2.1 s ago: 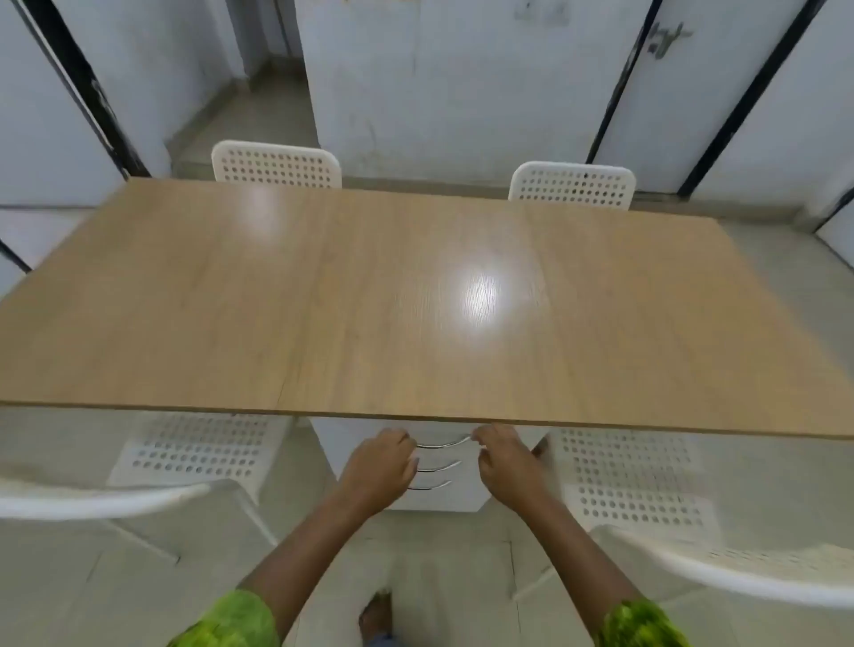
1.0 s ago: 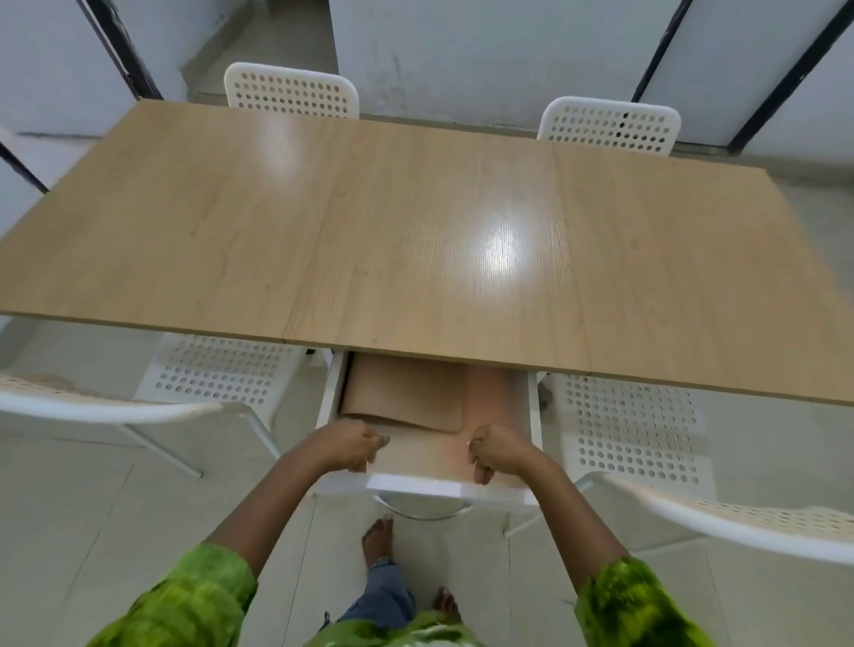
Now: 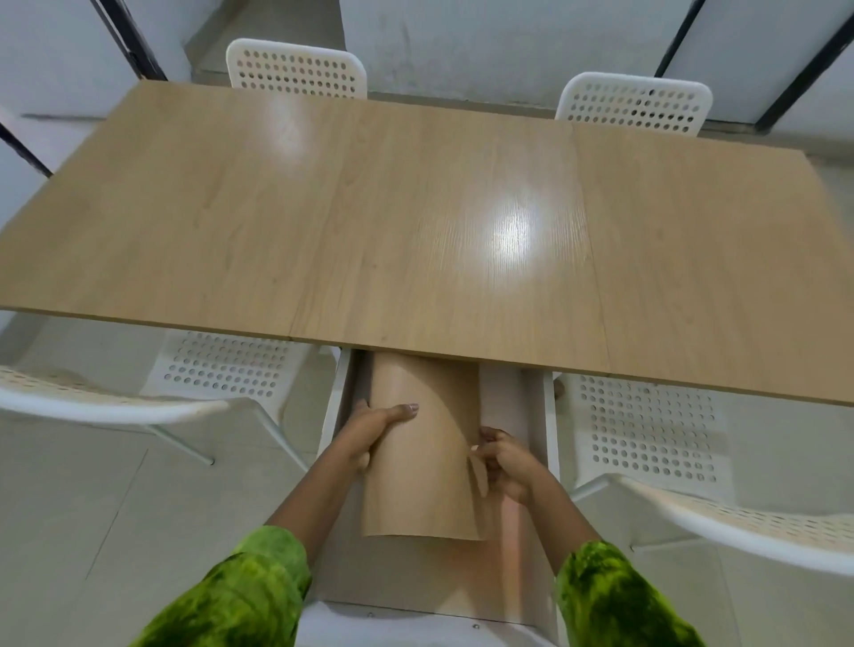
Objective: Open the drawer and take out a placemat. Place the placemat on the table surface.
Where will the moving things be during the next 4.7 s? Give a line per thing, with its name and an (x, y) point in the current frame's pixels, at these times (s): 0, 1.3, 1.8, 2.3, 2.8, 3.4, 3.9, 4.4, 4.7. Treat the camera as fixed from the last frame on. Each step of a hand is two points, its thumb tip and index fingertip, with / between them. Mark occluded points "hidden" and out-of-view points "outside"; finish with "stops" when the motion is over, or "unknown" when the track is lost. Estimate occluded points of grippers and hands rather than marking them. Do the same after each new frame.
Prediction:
stack of tan placemats: (424, 447) (518, 475) (454, 308) (447, 209) (447, 227) (449, 236) (448, 233) (449, 227) (458, 230)
left hand: (419, 408)/(376, 406) (534, 390)/(537, 387) (343, 299)/(344, 291) (378, 294)/(379, 282) (382, 301)/(376, 290) (385, 292)/(380, 299) (374, 271)/(392, 273) (369, 257)/(383, 269) (402, 249)/(407, 257)
right hand: (472, 454)/(476, 436) (524, 441)/(495, 415) (565, 230)/(526, 224) (513, 85)/(506, 87) (539, 138)/(517, 107) (453, 306)/(447, 290) (428, 328)/(442, 309) (411, 328)/(438, 306) (418, 313)/(442, 300)

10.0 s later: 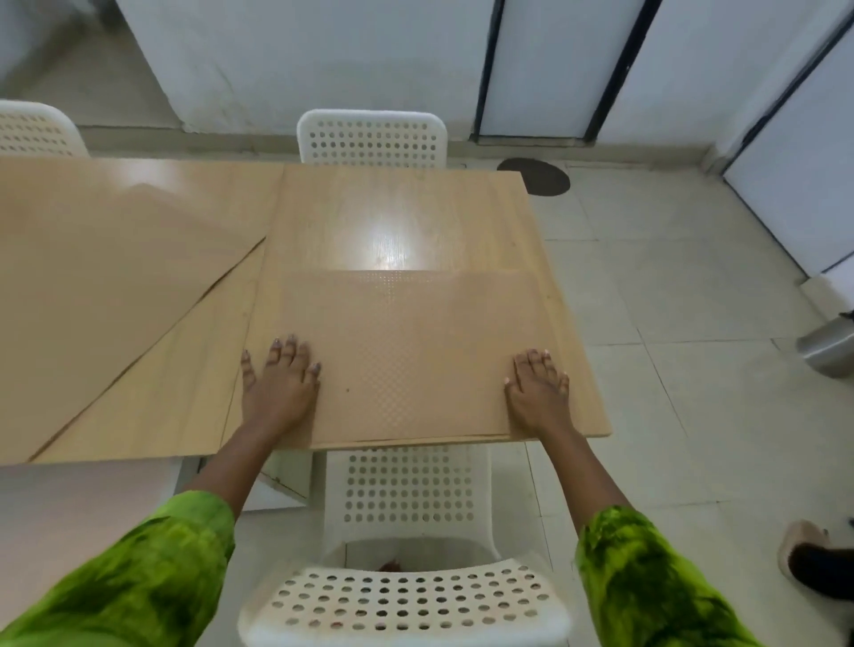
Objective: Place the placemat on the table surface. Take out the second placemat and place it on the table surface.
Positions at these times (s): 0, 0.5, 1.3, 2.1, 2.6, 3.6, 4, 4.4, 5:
stack of tan placemats: (93, 307) (93, 307) (93, 307) (93, 307) (70, 313) (100, 300) (77, 307) stops
left hand: (311, 362)/(300, 338) (234, 507)/(253, 501) outside outside outside outside outside outside outside
right hand: (511, 375)/(519, 352) (397, 477)/(374, 491) outside outside outside outside outside outside outside

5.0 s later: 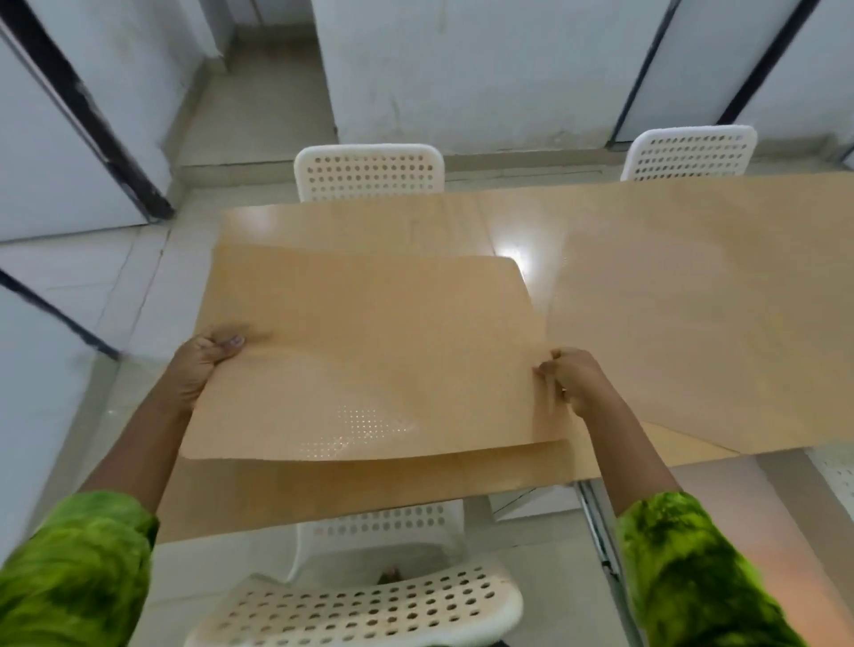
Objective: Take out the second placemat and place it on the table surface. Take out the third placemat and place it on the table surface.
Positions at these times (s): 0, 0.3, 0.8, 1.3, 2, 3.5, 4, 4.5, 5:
stack of tan placemats: (654, 334) (654, 334) (654, 334) (654, 334) (654, 334) (654, 334) (654, 334) (628, 317) (628, 274)
tan placemat: (374, 358) (347, 402) (341, 413) (338, 403) (369, 398) stops
left hand: (241, 340)/(251, 336) (227, 386)/(208, 367) (224, 408)/(201, 391) (322, 351)/(309, 321) (269, 346)/(260, 319) (401, 373)/(392, 338) (606, 407)/(608, 376) (599, 392)/(593, 393) (660, 315)/(621, 332)
right hand: (537, 369)/(534, 363) (510, 400)/(505, 393) (508, 409)/(517, 394) (390, 353)/(399, 329) (455, 321)/(475, 298) (524, 382)/(530, 356) (654, 416)/(646, 399) (663, 401)/(652, 393) (669, 365)/(652, 348)

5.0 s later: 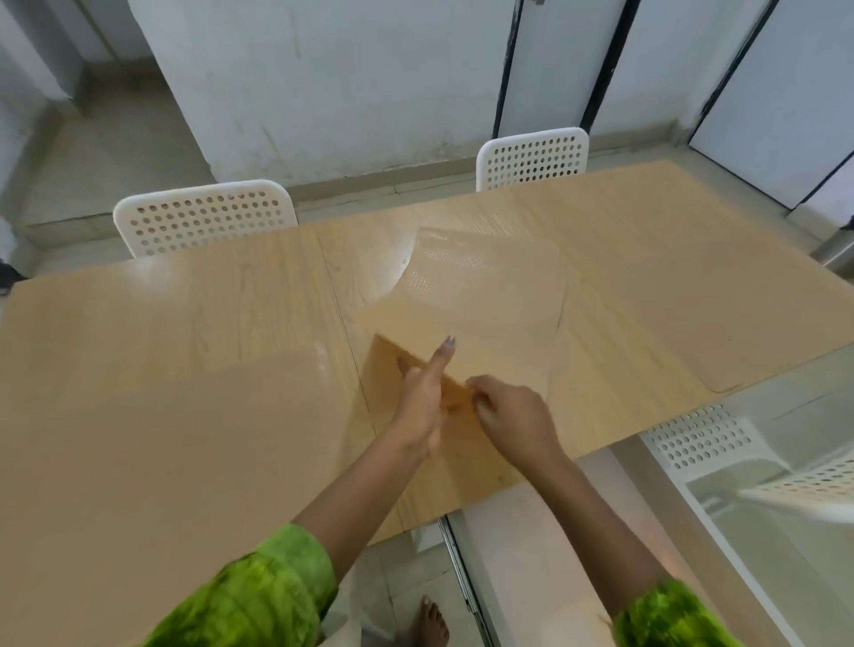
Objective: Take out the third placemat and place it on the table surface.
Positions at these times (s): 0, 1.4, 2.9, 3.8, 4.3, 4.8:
tan placemat: (460, 340) outside outside (143, 180) (153, 210) (162, 277)
left hand: (455, 342)/(441, 357) outside outside (125, 112)/(134, 104) (203, 138)/(215, 143) (274, 229)/(269, 232)
right hand: (474, 390)/(463, 373) outside (16, 284)/outside (144, 229)/(134, 222) (63, 288)/(44, 276) (34, 323)/(28, 314)

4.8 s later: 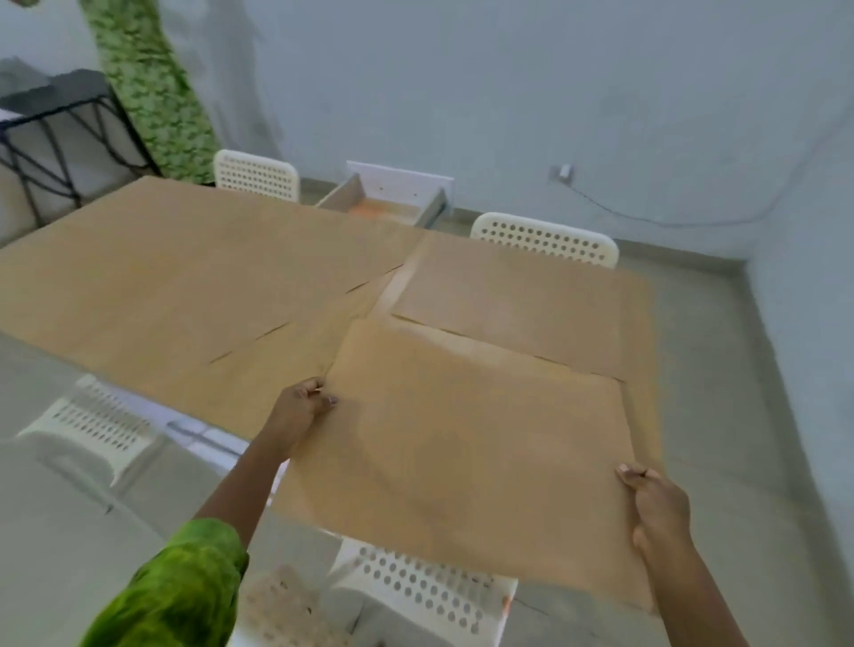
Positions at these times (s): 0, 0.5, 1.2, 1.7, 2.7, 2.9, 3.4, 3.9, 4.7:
tan placemat: (474, 454) (473, 440) (473, 433) (470, 432) (468, 430) stops
left hand: (333, 407)/(343, 393) (357, 383)/(351, 358) (359, 379)/(352, 358) (359, 381)/(351, 366) (402, 357)/(401, 337) (458, 366)/(456, 340) (460, 369)/(468, 344) (412, 354)/(410, 327) (383, 414)/(391, 386)
right hand: (612, 469)/(614, 467) (618, 467)/(615, 475) (619, 467)/(624, 474) (620, 469)/(636, 474) (571, 412)/(581, 409) (497, 376)/(507, 361) (473, 372)/(488, 353) (567, 406)/(595, 390) (559, 491)/(587, 467)

